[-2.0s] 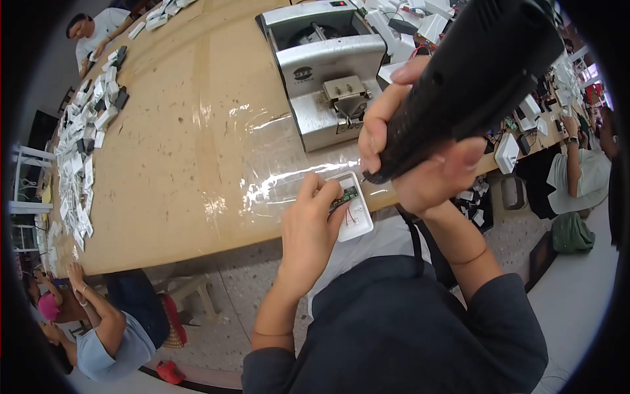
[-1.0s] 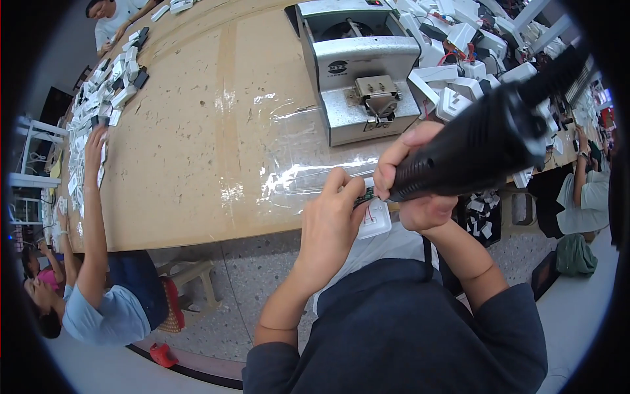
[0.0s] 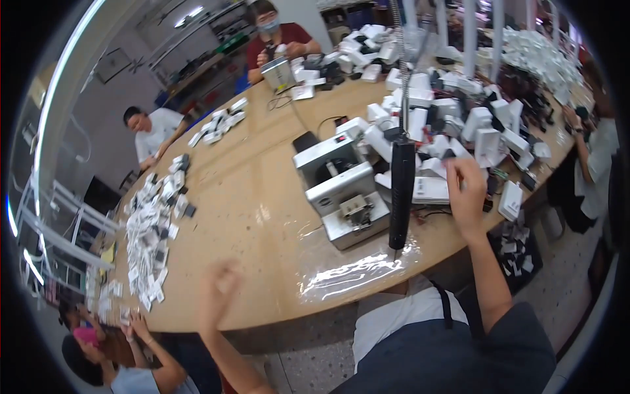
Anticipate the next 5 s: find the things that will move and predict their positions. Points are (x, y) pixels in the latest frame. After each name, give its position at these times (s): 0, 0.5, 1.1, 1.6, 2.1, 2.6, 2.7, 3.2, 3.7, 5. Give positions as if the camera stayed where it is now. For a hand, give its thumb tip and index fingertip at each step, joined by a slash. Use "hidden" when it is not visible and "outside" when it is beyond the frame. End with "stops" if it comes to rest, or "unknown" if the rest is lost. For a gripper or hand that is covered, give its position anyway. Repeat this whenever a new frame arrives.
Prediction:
black electric screwdriver: (402, 194) (402, 194) (402, 194) (402, 194) (402, 194) (402, 194) (402, 194) (402, 177) (361, 153) (329, 204)
white plastic housing with circuit board: hidden hidden (487, 99) (385, 280) (360, 290) (363, 290) (363, 291) (366, 290) stops
left hand: (239, 280)/(232, 265) (409, 338)/(423, 317) (454, 244)/(432, 195) (359, 309)/(361, 291) (350, 286)/(345, 270) (363, 288)/(360, 279) (363, 288)/(360, 280) (368, 287)/(364, 280) stops
right hand: (450, 164)/(448, 164) (439, 102)/(427, 93) (503, 80)/(494, 69) (381, 261)/(382, 244) (369, 294)/(360, 270) (376, 311)/(376, 271) (388, 283)/(397, 251) (415, 181)/(421, 172) (416, 139)/(370, 131) (375, 225)/(350, 183)

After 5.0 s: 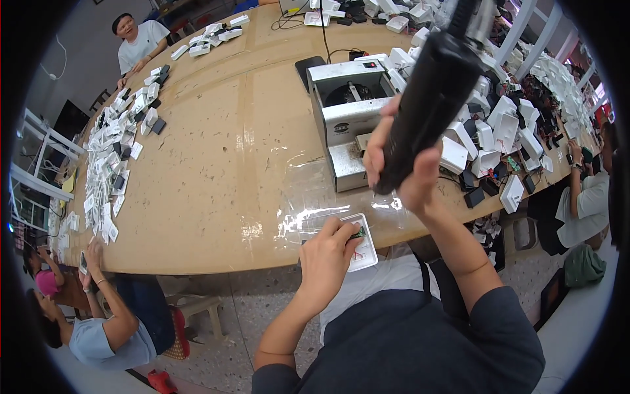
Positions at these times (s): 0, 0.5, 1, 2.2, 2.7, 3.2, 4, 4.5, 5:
black electric screwdriver: (425, 110) (412, 172) (405, 177) (404, 192) (397, 187) (451, 111) stops
white plastic housing with circuit board: hidden hidden hidden hidden hidden hidden (513, 58) (516, 188) (409, 262)
left hand: (360, 241)/(356, 229) (359, 238)/(358, 229) (359, 239)/(356, 228) (360, 241)/(357, 229) (358, 239)/(357, 228) (132, 207)/(119, 187) (430, 281)/(449, 250) (491, 234)/(492, 209) (371, 248)/(379, 232)
right hand: (440, 164)/(380, 111) (415, 229)/(366, 169) (404, 229)/(364, 173) (401, 244)/(363, 181) (414, 228)/(364, 176) (434, 152)/(418, 144) (531, 56)/(518, 58) (532, 192)/(510, 176) (424, 279)/(418, 263)

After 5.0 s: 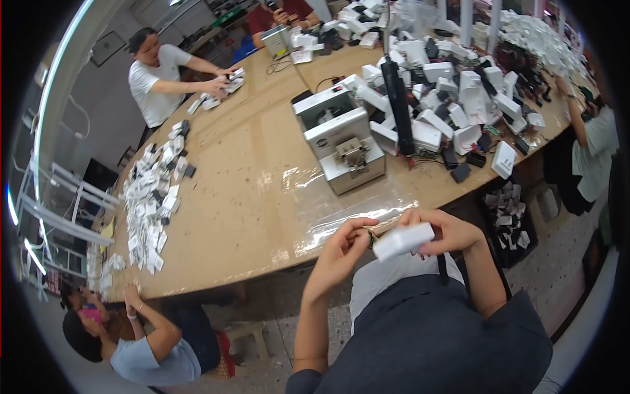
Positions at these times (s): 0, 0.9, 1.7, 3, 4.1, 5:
black electric screwdriver: (398, 106) (398, 106) (398, 106) (403, 112) (331, 100) (341, 162)
white plastic housing with circuit board: (403, 241) (357, 245) (352, 239) (356, 241) stops
left hand: (367, 236)/(373, 222) (350, 246)/(346, 228) (336, 237)/(329, 228) (356, 239)/(349, 231) (355, 235)/(350, 231) (357, 234)/(350, 227)
right hand: (418, 254)/(409, 240) (367, 270)/(356, 240) (371, 261)/(354, 239) (400, 110)/(402, 98) (349, 125)/(327, 95) (357, 195)/(341, 157)

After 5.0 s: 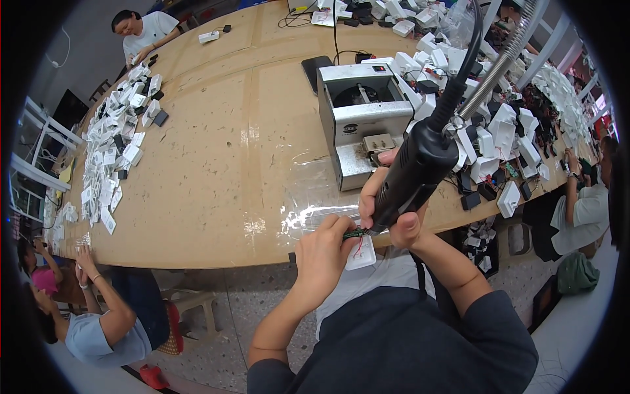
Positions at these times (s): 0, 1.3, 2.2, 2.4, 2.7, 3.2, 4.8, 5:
black electric screwdriver: (413, 177) (486, 146) (486, 146) (486, 146) (486, 146) (486, 146) (452, 131) (474, 127)
white plastic housing with circuit board: (483, 169) (483, 169) (450, 195) (497, 181) (500, 167) (385, 240) (364, 243) (366, 243)
left hand: (356, 237)/(350, 229) (171, 173)/(161, 150) (430, 237)/(431, 220) (436, 219)/(430, 193) (466, 210)/(471, 169) (366, 254)/(373, 212) (367, 237)/(361, 228) (369, 237)/(362, 230)
right hand: (413, 222)/(379, 153) (496, 136)/(504, 135) (457, 213)/(465, 199) (502, 204)/(498, 185) (528, 174)/(492, 158) (389, 274)/(386, 258) (447, 142)/(452, 130) (478, 131)/(456, 113)

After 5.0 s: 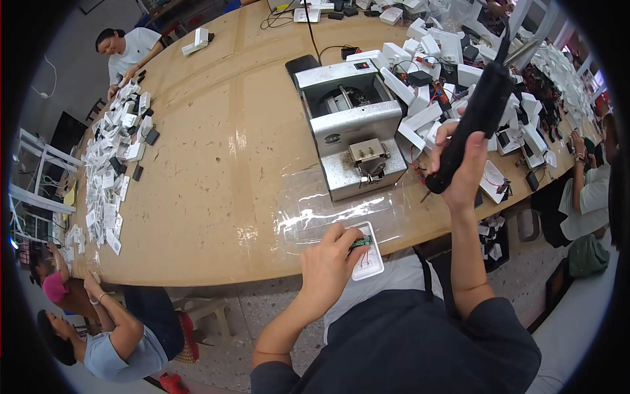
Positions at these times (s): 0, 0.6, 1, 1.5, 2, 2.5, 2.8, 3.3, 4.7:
black electric screwdriver: (471, 126) (418, 82) (424, 115) (442, 175) (427, 197) (415, 207) (431, 164) (438, 124) (438, 124)
white plastic housing with circuit board: (364, 251) (367, 252) (368, 251) (369, 249) (369, 252) (369, 253) (296, 255) hidden hidden
white plastic housing with circuit board: (493, 181) (493, 181) (493, 181) (493, 181) (493, 181) (493, 181) (493, 181) (497, 174) (360, 261)
right hand: (478, 128)/(452, 107) (454, 113)/(381, 79) (452, 177)/(354, 117) (461, 232)/(386, 170) (437, 250)/(379, 194) (418, 255)/(367, 204) (441, 185)/(419, 148) (487, 178)/(499, 176) (372, 281)/(356, 249)

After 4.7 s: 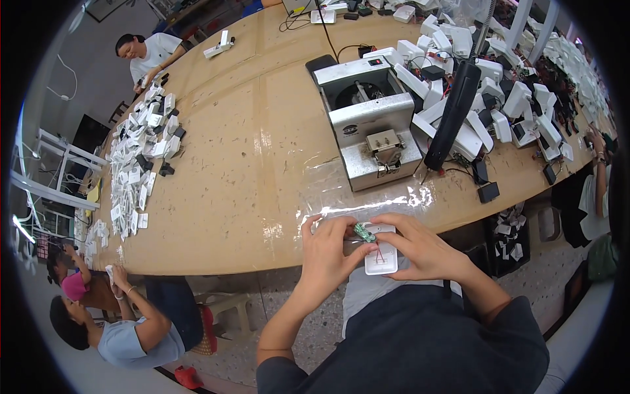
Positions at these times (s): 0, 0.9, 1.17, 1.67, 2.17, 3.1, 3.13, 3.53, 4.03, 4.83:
black electric screwdriver: (452, 116) (452, 116) (452, 116) (471, 116) (426, 76) (447, 155) (447, 163) (445, 172) (438, 182) (463, 119)
white plastic housing with circuit board: (380, 250) (388, 239) (388, 238) (390, 238) (391, 239) (391, 241) (392, 241) (392, 242) (391, 243) hidden
left hand: (373, 247)/(356, 220) (388, 236)/(382, 226) (390, 234)/(382, 226) (390, 234)/(383, 228) (391, 234)/(384, 228) (390, 233)/(381, 227) (391, 233)/(382, 227) (392, 234)/(383, 227) (390, 233)/(382, 226) (201, 180)/(190, 160)
right hand: (391, 271)/(375, 238) (403, 263)/(397, 218) (460, 118)/(475, 100) (485, 127)/(459, 81) (429, 90)/(398, 49) (442, 196)/(398, 118) (441, 207)/(400, 127) (440, 225)/(405, 149) (427, 230)/(397, 163) (527, 106)/(531, 90)

